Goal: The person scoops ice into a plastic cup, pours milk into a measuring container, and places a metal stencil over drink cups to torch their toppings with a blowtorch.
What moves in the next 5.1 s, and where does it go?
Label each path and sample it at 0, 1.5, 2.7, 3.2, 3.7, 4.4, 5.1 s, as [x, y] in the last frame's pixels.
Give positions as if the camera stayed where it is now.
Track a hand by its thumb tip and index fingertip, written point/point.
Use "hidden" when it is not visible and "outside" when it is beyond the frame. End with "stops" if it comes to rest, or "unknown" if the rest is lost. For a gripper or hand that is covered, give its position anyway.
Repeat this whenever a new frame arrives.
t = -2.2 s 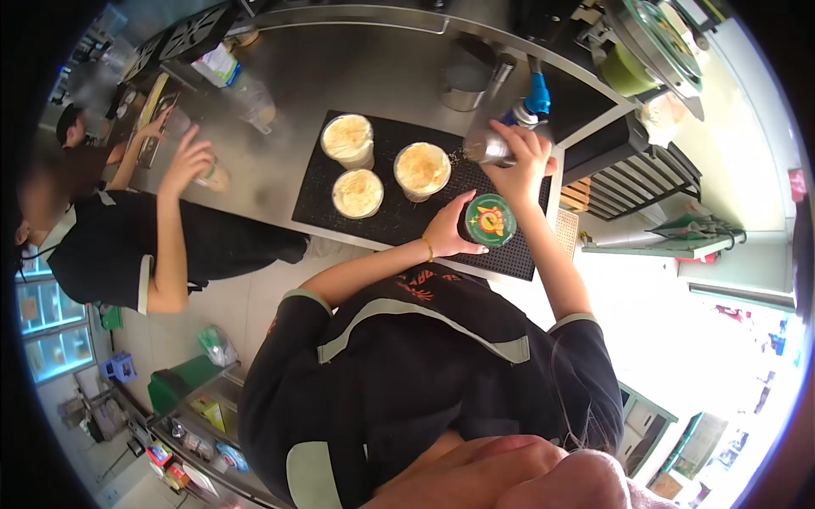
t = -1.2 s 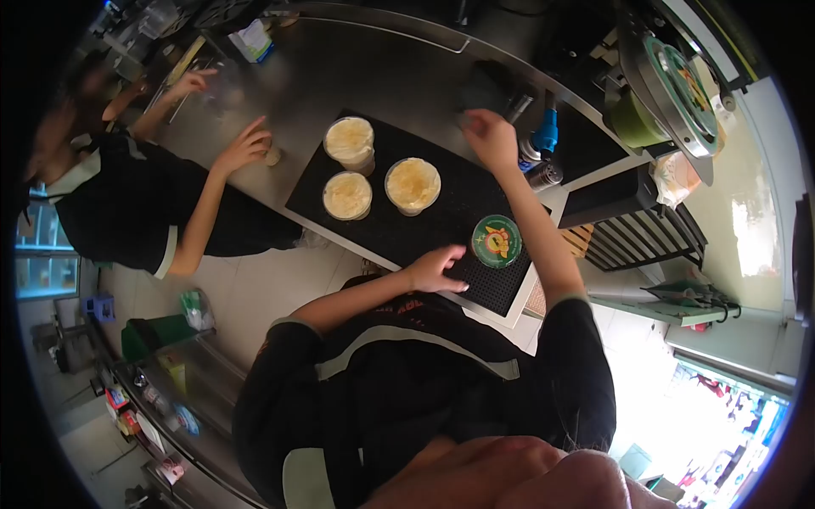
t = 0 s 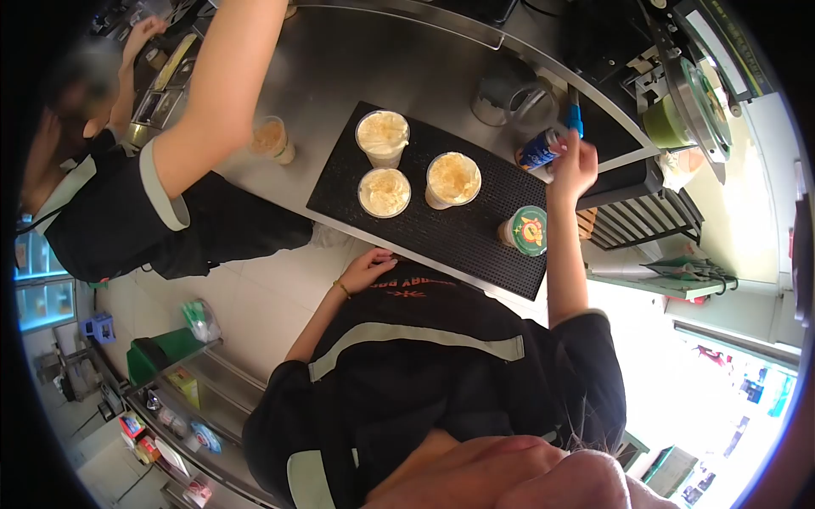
small metal shaker: hidden [566, 165] [388, 118] [527, 155] [553, 204] stops
sealed cup with green and orange lid: [525, 230] [525, 230] [525, 230] [525, 230] [525, 230] [599, 170] [570, 167]
left hand: [392, 264]/[390, 254] [377, 263]/[376, 255] [372, 257]/[369, 251] [364, 266]/[358, 259] [387, 268]/[386, 256] [397, 274]/[403, 264] [461, 227]/[424, 195]
right hand: [566, 133]/[564, 140] [553, 172]/[577, 168] [404, 125]/[375, 114] [518, 169]/[534, 146] [564, 238]/[595, 199] [593, 183]/[622, 159] [528, 191]/[522, 194]

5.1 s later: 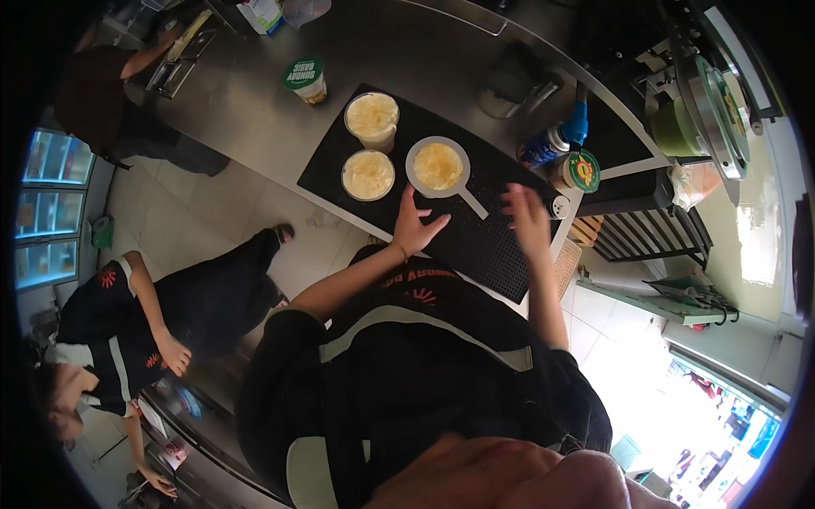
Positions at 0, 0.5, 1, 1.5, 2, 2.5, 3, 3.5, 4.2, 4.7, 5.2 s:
blue blowtorch with gas canister: [559, 139] [559, 139] [559, 139] [529, 151] [546, 261] [466, 252] [458, 239] [463, 237] [473, 258] [472, 233] [470, 234]
left hand: [446, 218]/[413, 182] [439, 207]/[415, 178] [415, 256]/[417, 234] [379, 245]/[397, 235] [495, 295]/[529, 287] [463, 296]/[485, 290] [458, 271]/[476, 259] [465, 264]/[483, 255] [468, 278]/[477, 273] [471, 255]/[488, 252] [468, 256]/[485, 256]
right hand: [517, 187]/[513, 191] [475, 196]/[469, 211] [549, 163]/[596, 155] [524, 180]/[546, 161] [525, 279]/[569, 259] [449, 284]/[465, 244] [444, 266]/[458, 233] [453, 261]/[463, 229] [457, 276]/[461, 221] [459, 256]/[467, 221] [455, 261]/[468, 229]

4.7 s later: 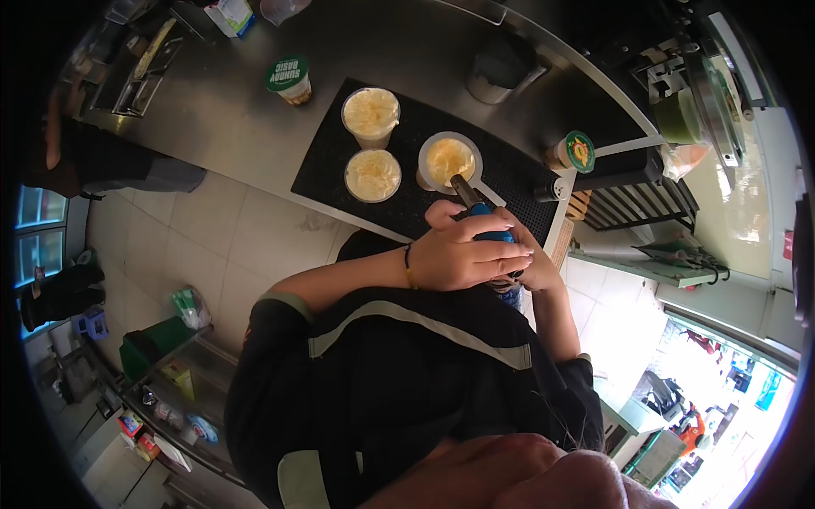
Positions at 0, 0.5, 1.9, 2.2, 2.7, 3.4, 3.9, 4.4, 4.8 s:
blue blowtorch with gas canister: [495, 238] [492, 237] [497, 243] [495, 248] [496, 242] [500, 261] [490, 247] stops
left hand: [501, 264]/[520, 261] [496, 264]/[515, 263] [496, 284]/[516, 273] [485, 291]/[506, 295] [502, 281]/[513, 270] [492, 284]/[509, 275] [486, 271]/[506, 265] [487, 269]/[509, 266] [493, 274]/[513, 268]
right hand: [488, 265]/[489, 227] [483, 270]/[490, 234] [482, 267]/[489, 228] [482, 270]/[485, 233] [483, 278]/[480, 234] [481, 291]/[479, 241] [471, 271]/[479, 229] [471, 265]/[479, 238] [477, 266]/[485, 239]

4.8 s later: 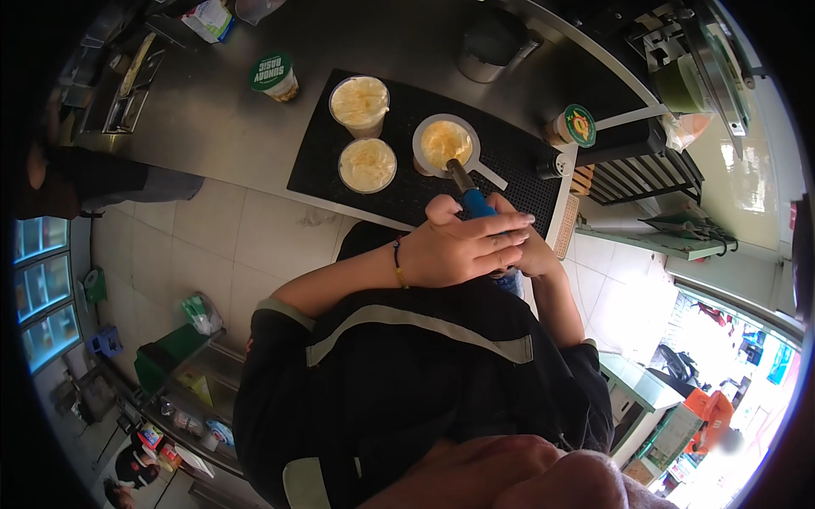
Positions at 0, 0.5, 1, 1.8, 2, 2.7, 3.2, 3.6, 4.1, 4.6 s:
blue blowtorch with gas canister: [490, 230] [611, 291] [584, 285] [510, 258] [499, 254] [486, 235] [486, 234] [505, 278] [488, 238] [487, 238]
left hand: [497, 260]/[518, 253] [497, 277]/[536, 270] [442, 235]/[469, 221] [503, 304]/[527, 290] [498, 295]/[524, 287] [493, 270]/[516, 264] [495, 266]/[515, 260] [489, 284]/[514, 280] [499, 269]/[518, 254] [493, 264]/[512, 256]
right hand: [481, 253]/[487, 224] [609, 330]/[627, 248] [591, 301]/[604, 270] [488, 287]/[502, 249] [480, 290]/[491, 253] [479, 267]/[484, 229] [483, 254]/[476, 223] [485, 283]/[474, 230] [476, 267]/[487, 222] [478, 256]/[486, 226]

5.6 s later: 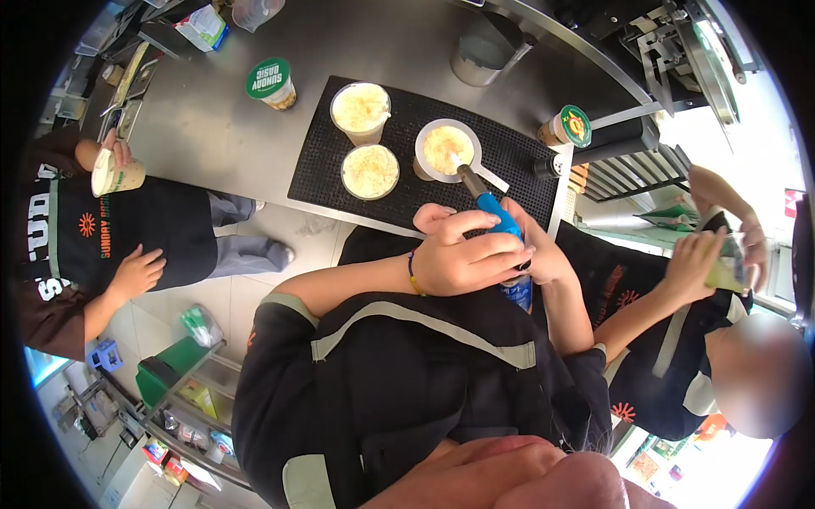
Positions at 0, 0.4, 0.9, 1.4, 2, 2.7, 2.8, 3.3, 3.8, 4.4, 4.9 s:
metal ring stencil with handle: [448, 150] [448, 150] [448, 150] [448, 150] [448, 150] [448, 150] [448, 150] [448, 150] [455, 143] [385, 163] [375, 160]
blue blowtorch with gas canister: [506, 239] [506, 237] [505, 240] [516, 259] [505, 241] [530, 249] [545, 237] [436, 252] [310, 255] [246, 299] [239, 281]
left hand: [506, 258]/[519, 254] [505, 253]/[518, 248] [506, 254]/[515, 251] [517, 276]/[524, 271] [498, 255]/[512, 247] [522, 269]/[538, 262] [530, 270]/[557, 252] [459, 280]/[463, 214] [384, 261]/[316, 209] [312, 299]/[251, 254] [287, 291]/[235, 230]
right hand: [496, 256]/[498, 225] [491, 252]/[494, 221] [489, 252]/[496, 224] [498, 270]/[503, 239] [485, 250]/[493, 218] [508, 258]/[514, 215] [526, 261]/[537, 215] [558, 221]/[593, 172] [534, 175]/[518, 183] [454, 208]/[435, 217] [439, 208]/[420, 212]

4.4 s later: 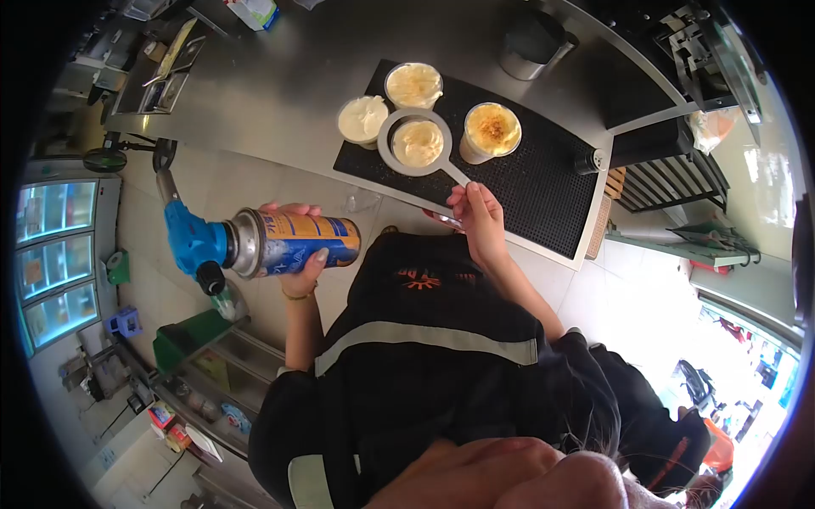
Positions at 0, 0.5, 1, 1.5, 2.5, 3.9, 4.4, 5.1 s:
metal ring stencil with handle: [416, 143] [406, 139] [394, 137] [408, 144] [421, 147] [419, 145] [465, 147] [465, 147]
blue blowtorch with gas canister: [261, 242] [256, 222] [327, 192] [300, 194] [263, 216] [266, 249] [284, 228] [311, 206]
plastic drink cup with cream topping: [490, 132] [490, 132] [490, 132] [490, 132] [491, 113] [456, 32] stops
plastic drink cup with cream topping: [418, 145] [418, 145] [418, 145] [418, 145] [418, 145] [420, 146] [463, 148] [462, 148]
left hand: [324, 249]/[273, 202] [299, 237]/[260, 178] [354, 220]/[326, 145] [355, 213]/[312, 149] [319, 213]/[264, 177] [324, 246]/[267, 210] [336, 242]/[290, 192] [359, 233]/[327, 171]
right hand: [475, 184]/[456, 190] [462, 184]/[443, 188] [465, 180]/[449, 186] [465, 178]/[452, 189] [467, 125]/[495, 103] [402, 169]/[410, 140] [433, 164]/[447, 146] [489, 177]/[471, 188]

